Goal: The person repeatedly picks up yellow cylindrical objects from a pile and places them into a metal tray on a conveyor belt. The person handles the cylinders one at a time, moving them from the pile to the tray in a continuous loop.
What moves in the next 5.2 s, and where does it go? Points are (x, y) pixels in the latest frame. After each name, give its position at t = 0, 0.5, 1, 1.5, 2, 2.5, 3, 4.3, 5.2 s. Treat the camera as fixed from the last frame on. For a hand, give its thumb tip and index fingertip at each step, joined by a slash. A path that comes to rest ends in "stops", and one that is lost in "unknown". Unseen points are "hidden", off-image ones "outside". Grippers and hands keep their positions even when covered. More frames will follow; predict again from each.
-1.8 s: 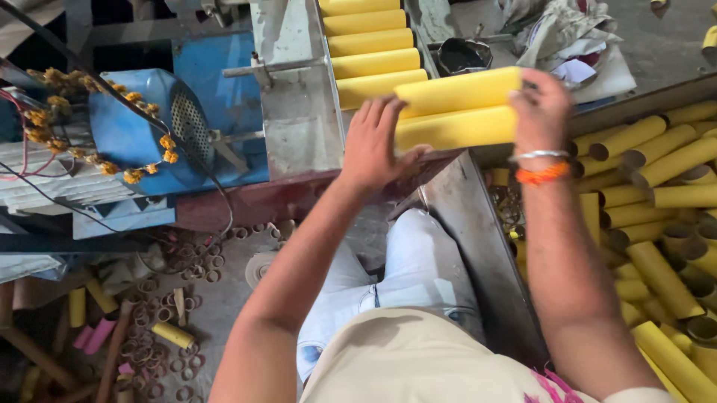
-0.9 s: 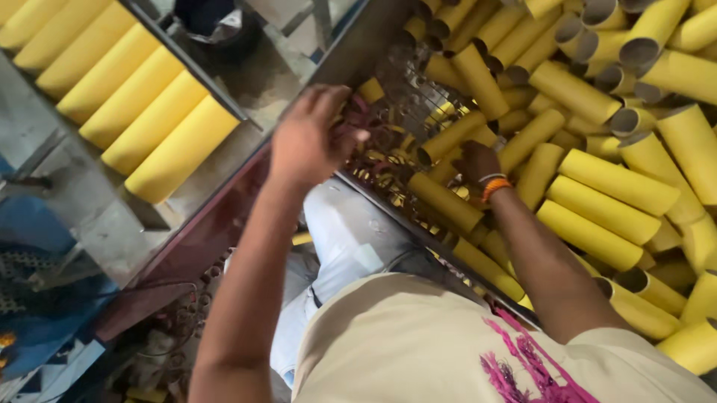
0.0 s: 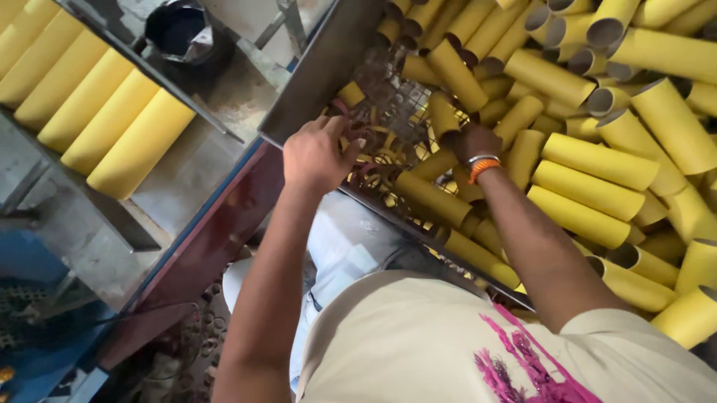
pair of yellow cardboard tubes: (444, 125) (383, 64) (229, 134) (185, 162) (132, 152) stops
pair of yellow cardboard tubes: hidden hidden hidden hidden hidden hidden (385, 100) (183, 165) (109, 149)
left hand: (361, 142)/(346, 126) (355, 193)/(348, 167) (266, 239)/(240, 236) (224, 198)/(154, 141) (317, 159)/(285, 115) (359, 157)/(347, 127) (356, 151)/(342, 133) (223, 197)/(129, 140) (372, 164)/(360, 132)
right hand: (446, 136)/(459, 134) (445, 28)/(448, 24) (253, 93)/(241, 73) (244, 106)/(223, 93) (453, 143)/(452, 129) (436, 97)/(455, 87) (407, 67)/(394, 51) (189, 129)/(172, 119) (436, 148)/(437, 136)

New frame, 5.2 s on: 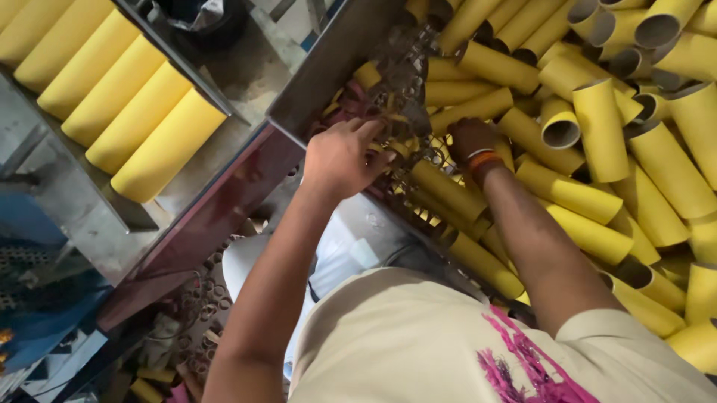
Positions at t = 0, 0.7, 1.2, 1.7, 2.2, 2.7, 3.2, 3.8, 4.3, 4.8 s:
pair of yellow cardboard tubes: hidden (473, 107) (414, 78) (208, 132) (198, 149) (139, 118) stops
pair of yellow cardboard tubes: hidden hidden hidden hidden hidden hidden hidden (452, 89) (412, 54) (206, 141)
left hand: (390, 158)/(381, 124) (389, 162)/(374, 139) (373, 180)/(369, 168) (246, 203)/(176, 185) (244, 191)/(169, 129) (373, 148)/(340, 91) (396, 160)/(380, 132) (389, 147)/(372, 126) (315, 167)/(306, 164) (245, 179)/(158, 118)
right hand: (452, 146)/(454, 135) (422, 135)/(431, 121) (491, 42)/(481, 35) (273, 71)/(256, 52) (309, 88)/(302, 81) (445, 143)/(446, 127) (446, 125)/(445, 116) (452, 113)/(465, 89) (496, 18)/(488, 5) (209, 108)/(213, 103)

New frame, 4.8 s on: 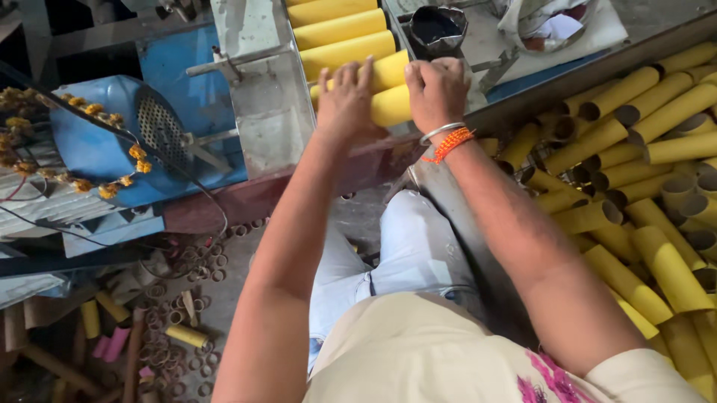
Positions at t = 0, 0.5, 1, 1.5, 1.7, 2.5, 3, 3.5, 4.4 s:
pair of yellow cardboard tubes: (367, 93) (366, 90) (356, 50) stops
pair of yellow cardboard tubes: hidden hidden (557, 211) (565, 230) (546, 218) (562, 100) (370, 100) (352, 50) (352, 50)
left hand: (387, 138)/(367, 53) (429, 124)/(425, 59) (535, 192)/(533, 160) (535, 185)/(532, 165) (524, 180)/(522, 163) (442, 142)/(428, 135) (386, 138)/(367, 67) (502, 159)/(510, 103) (522, 192)/(517, 175)
right hand: (410, 69)/(412, 68) (569, 183)/(568, 181) (546, 201)/(570, 193) (588, 236)/(615, 225) (567, 224)/(581, 215) (637, 106)/(672, 77) (422, 94)/(426, 82) (566, 226)/(568, 223) (529, 249)/(521, 234)

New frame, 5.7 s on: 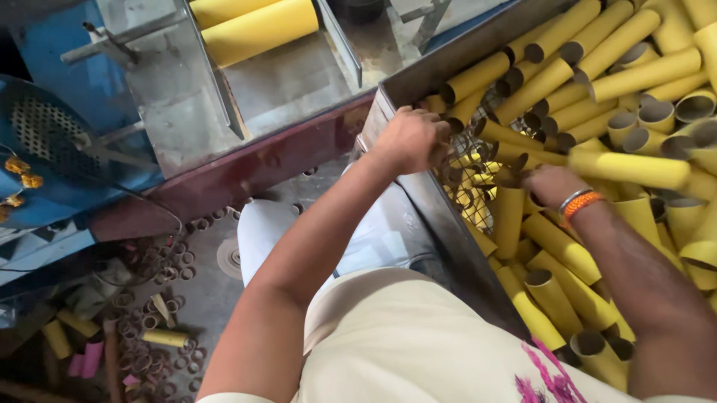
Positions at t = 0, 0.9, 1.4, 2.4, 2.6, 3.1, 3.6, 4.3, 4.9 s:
pair of yellow cardboard tubes: (515, 185) (302, 76) (272, 16) stops
bunch of yellow cardboard tubes: hidden hidden hidden (531, 136) (513, 131) (493, 107) (374, 95) (301, 76) (262, 6)
yellow cardboard tube: hidden hidden hidden hidden hidden (496, 86) (367, 82) (439, 104) (326, 99)
left hand: (447, 150)/(441, 138) (322, 118)/(293, 37) (477, 142)/(479, 82) (468, 152)/(466, 125) (469, 149)/(473, 110) (378, 97)/(389, 81) (310, 93)/(301, 74) (246, 89)/(236, 40) (355, 117)/(350, 56)
right hand: (533, 189)/(524, 188) (416, 19)/(399, 10) (459, 201)/(459, 182) (532, 150)/(560, 154) (538, 153)/(551, 151) (543, 116)/(544, 105) (427, 91)/(421, 64) (488, 93)/(503, 45) (361, 84)/(368, 42)

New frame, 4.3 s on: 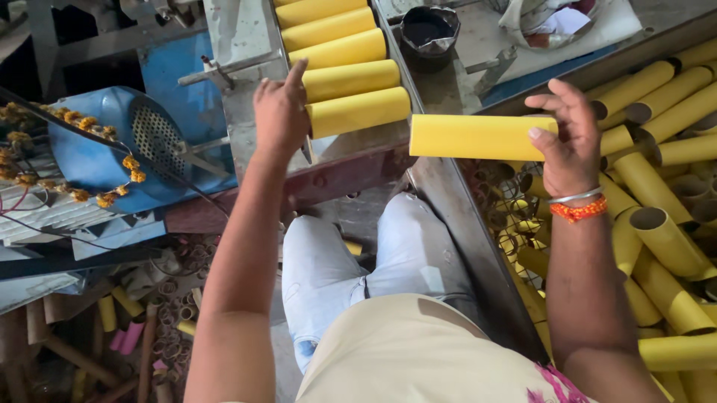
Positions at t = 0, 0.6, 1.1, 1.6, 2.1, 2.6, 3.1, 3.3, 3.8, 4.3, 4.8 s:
bunch of yellow cardboard tubes: (353, 96) (331, 33) stops
yellow cardboard tube: (484, 137) (377, 120) (343, 59) stops
pair of yellow cardboard tubes: hidden hidden hidden (534, 125) (532, 124) (534, 83) (361, 97) (359, 102) (331, 64) stops
left hand: (302, 103)/(301, 59) (400, 140)/(405, 85) (414, 131)/(414, 92) (508, 164)/(505, 143) (502, 158)/(502, 132) (429, 164)/(417, 161) (386, 138)/(355, 58) (371, 138)/(347, 74) (505, 188)/(520, 142) (490, 192)/(496, 161) (492, 184)/(491, 163)
right hand: (532, 132)/(553, 89) (412, 111)/(424, 74) (537, 169)/(545, 159) (497, 147)/(502, 121) (566, 121)/(556, 122) (601, 85)/(601, 81) (418, 80)/(400, 73) (488, 100)/(481, 85) (535, 228)/(541, 219) (516, 206)/(510, 201) (530, 196)/(534, 192)

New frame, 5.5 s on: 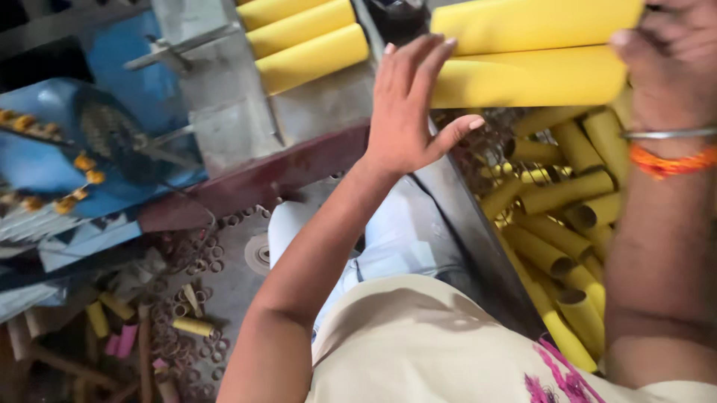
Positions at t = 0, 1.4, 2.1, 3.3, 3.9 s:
pair of yellow cardboard tubes: (532, 54) (303, 34) stops
pair of yellow cardboard tubes: hidden hidden (527, 200) (345, 81) (310, 55)
left hand: (477, 123)/(445, 47) (496, 170)/(503, 131) (496, 160)/(492, 136) (349, 123)/(298, 49) (398, 104)/(398, 55)
right hand: (611, 39)/(638, 6) (480, 196)/(494, 171) (555, 184)/(567, 167) (386, 46)/(381, 25) (548, 168)/(552, 158)

